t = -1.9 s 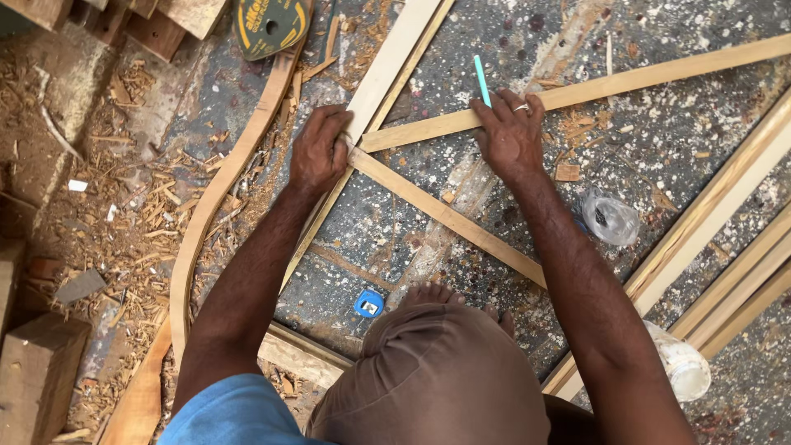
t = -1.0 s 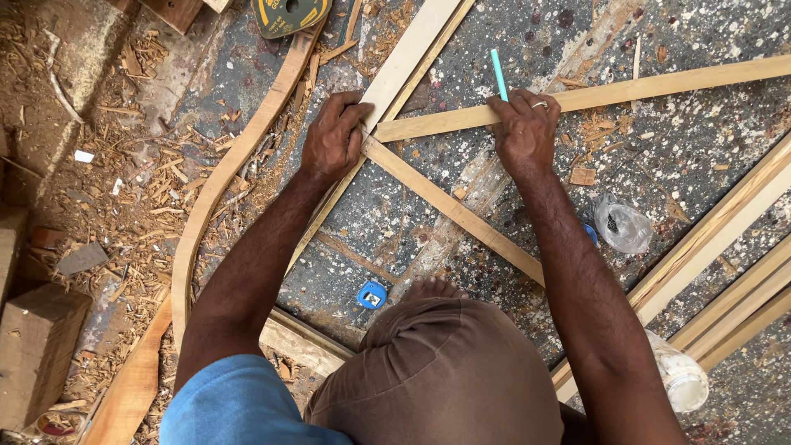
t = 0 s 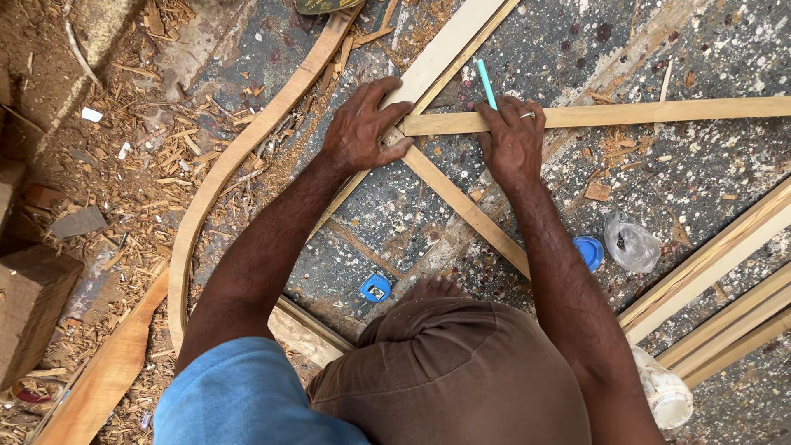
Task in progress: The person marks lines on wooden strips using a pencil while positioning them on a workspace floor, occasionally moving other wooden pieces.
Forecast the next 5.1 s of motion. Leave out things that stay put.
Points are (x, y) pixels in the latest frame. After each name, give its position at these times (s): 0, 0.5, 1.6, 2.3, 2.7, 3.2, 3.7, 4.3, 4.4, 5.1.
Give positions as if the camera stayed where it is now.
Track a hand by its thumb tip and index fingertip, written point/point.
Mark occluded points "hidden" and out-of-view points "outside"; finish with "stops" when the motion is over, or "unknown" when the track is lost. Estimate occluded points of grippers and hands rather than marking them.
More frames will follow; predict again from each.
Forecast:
turquoise pencil: (487, 85) (470, 86) (479, 142) (469, 132) (469, 131) (468, 131) (468, 130) (469, 130) (467, 129) (463, 124)
left hand: (406, 144)/(406, 106) (404, 144)/(404, 106) (382, 116)/(387, 92) (382, 115)/(385, 92) (382, 116)/(385, 95) (383, 117)/(385, 97) (384, 115)/(386, 96) (382, 112)/(385, 95) (383, 109)/(386, 94) (400, 140)/(392, 117)
right hand: (477, 138)/(481, 105) (467, 130)/(467, 107) (458, 135)/(457, 129) (455, 145)/(458, 111) (454, 142)/(455, 115) (452, 141)/(452, 117) (450, 143)/(452, 115) (448, 143)/(451, 114) (448, 141)/(451, 113) (443, 137)/(447, 110)

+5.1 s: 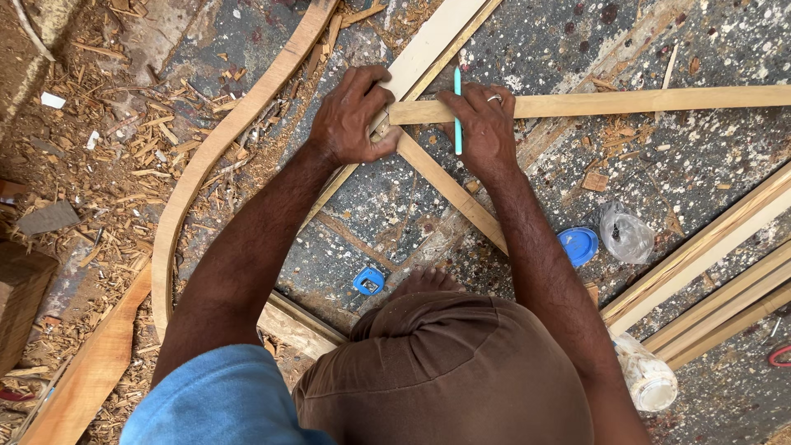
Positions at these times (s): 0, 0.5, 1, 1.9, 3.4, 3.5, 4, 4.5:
turquoise pencil: (457, 111) (563, 130) (598, 137) (638, 138) (625, 121) (626, 119) (622, 124) (617, 124)
long wooden strip: (593, 104) (589, 103) (596, 102) (614, 88) (606, 79) (604, 79) (597, 80) (595, 79)
left hand: (391, 128)/(382, 104) (387, 125)/(381, 101) (386, 122)/(383, 99) (381, 117)/(365, 97) (373, 111)/(362, 92) stops
right hand: (436, 124)/(440, 96) (541, 117)/(564, 96) (575, 129)/(606, 106) (649, 115)/(652, 109) (608, 117)/(633, 98) (608, 116)/(633, 97) (607, 119)/(629, 98) (600, 126)/(622, 102)

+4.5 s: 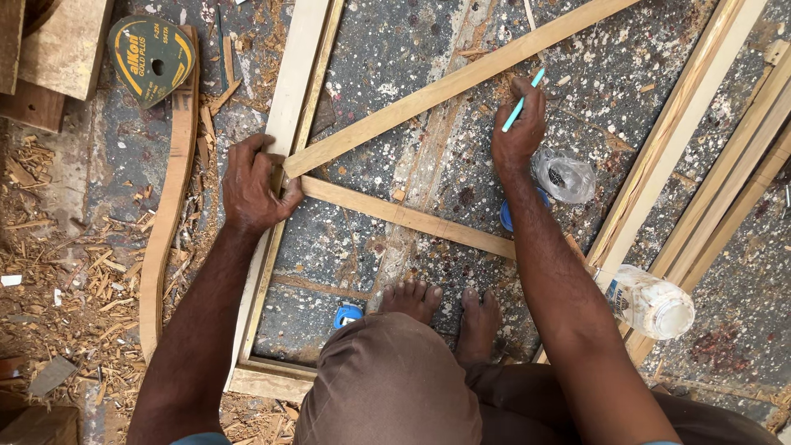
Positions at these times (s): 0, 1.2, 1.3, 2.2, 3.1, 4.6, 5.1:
turquoise pencil: (523, 100) (522, 101) (525, 101) (509, 113) (369, 147) (376, 145) (385, 131)
long wooden strip: (462, 80) (466, 77) (473, 74) (490, 61) (451, 110) (461, 104) (462, 96)
left hand: (292, 178)/(276, 162) (298, 175)/(280, 160) (298, 174)/(281, 160) (295, 180)/(278, 161) (290, 200)/(278, 165) (291, 189)/(278, 172) (284, 190)/(271, 154)
right hand: (510, 106)/(517, 80) (510, 106)/(515, 79) (513, 107)/(517, 78) (495, 117)/(498, 91) (366, 157)/(352, 136) (371, 156)/(360, 132) (379, 139)/(370, 117)

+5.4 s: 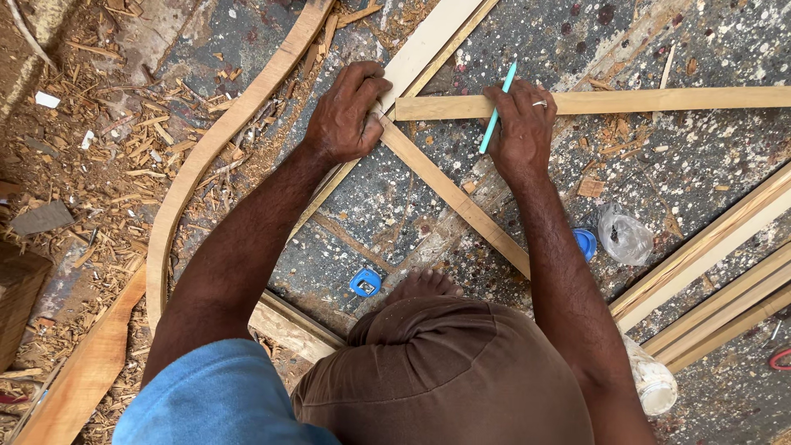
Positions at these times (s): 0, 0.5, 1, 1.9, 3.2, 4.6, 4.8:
turquoise pencil: (498, 108) (497, 106) (513, 107) (563, 116) outside (507, 135) (487, 123)
long wooden strip: (599, 101) (599, 101) (608, 97) (606, 96) (539, 85) (388, 144) (391, 146)
left hand: (366, 117)/(382, 86) (363, 114)/(382, 83) (393, 120)/(390, 87) (368, 96)/(386, 80) (400, 121)/(388, 80) (336, 275)/(316, 258) (324, 280)/(304, 262)
right hand: (489, 117)/(490, 90) (489, 112)/(490, 86) (488, 117)/(504, 86) (544, 118)/(562, 93) (755, 280)/(759, 253) (477, 134)/(491, 108) (460, 119)/(480, 94)

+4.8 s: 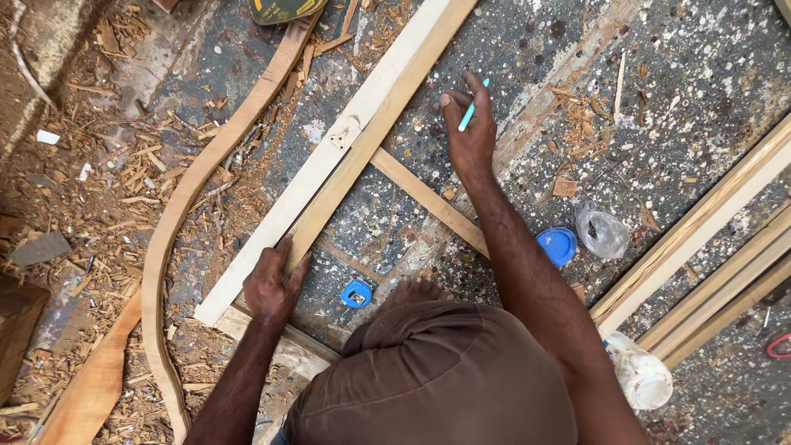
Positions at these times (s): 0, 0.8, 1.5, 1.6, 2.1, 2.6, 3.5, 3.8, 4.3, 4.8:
turquoise pencil: (473, 105) (465, 92) (460, 91) (461, 91) (414, 161) (404, 161) (414, 149) (443, 130) (476, 50) (707, 150)
long wooden strip: (379, 126) (421, 118) (421, 114) (419, 117) (408, 129) (407, 129) (402, 125) (402, 125) (406, 120) (554, 137)
left hand: (307, 256)/(287, 238) (305, 245)/(288, 228) (299, 245)/(284, 224) (298, 244)/(284, 223) (299, 238)/(289, 216) (299, 238)/(289, 217) (294, 233)/(283, 212) (294, 232)/(283, 211) (285, 220)/(275, 205) (361, 116)/(358, 79)
right hand: (447, 100)/(468, 76) (436, 83)/(465, 60) (433, 78)/(461, 57) (443, 75)/(470, 54) (396, 159)/(396, 153) (389, 161)/(388, 156) (400, 143)/(396, 139) (430, 120)/(423, 107) (482, 55)/(471, 48) (672, 175)/(695, 157)

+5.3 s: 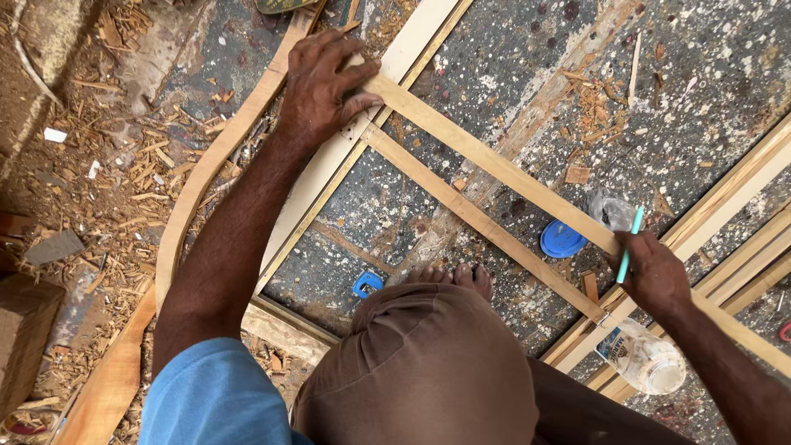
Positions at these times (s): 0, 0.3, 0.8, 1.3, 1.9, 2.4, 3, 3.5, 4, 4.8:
turquoise pencil: (630, 245) (594, 246) (581, 241) (720, 315) (668, 365) (669, 324) (650, 332) (646, 329) (649, 327) (660, 331)
long wooden strip: (562, 210) (529, 202) (516, 204) (533, 243) (533, 243) (540, 247) (528, 253) (527, 253) (530, 252) (507, 215)
white plastic jar: (644, 358) (644, 358) (644, 358) (644, 358) (654, 368) (628, 392) stops
left hand: (385, 102)/(376, 63) (374, 80)/(362, 48) (351, 78)/(321, 42) (421, 259)/(434, 242) (429, 297)/(437, 287) (422, 302)/(436, 285) (430, 298)/(439, 282) (429, 296)/(441, 282) (424, 294)/(445, 275) (396, 148)/(382, 118)
right hand: (607, 256)/(616, 236) (574, 260)/(585, 241) (563, 254)/(574, 236) (694, 311)/(695, 299) (616, 366)/(659, 356) (653, 330)/(665, 314) (628, 334)/(641, 316) (624, 330)/(638, 315) (627, 332)/(642, 315) (634, 332)/(652, 322)

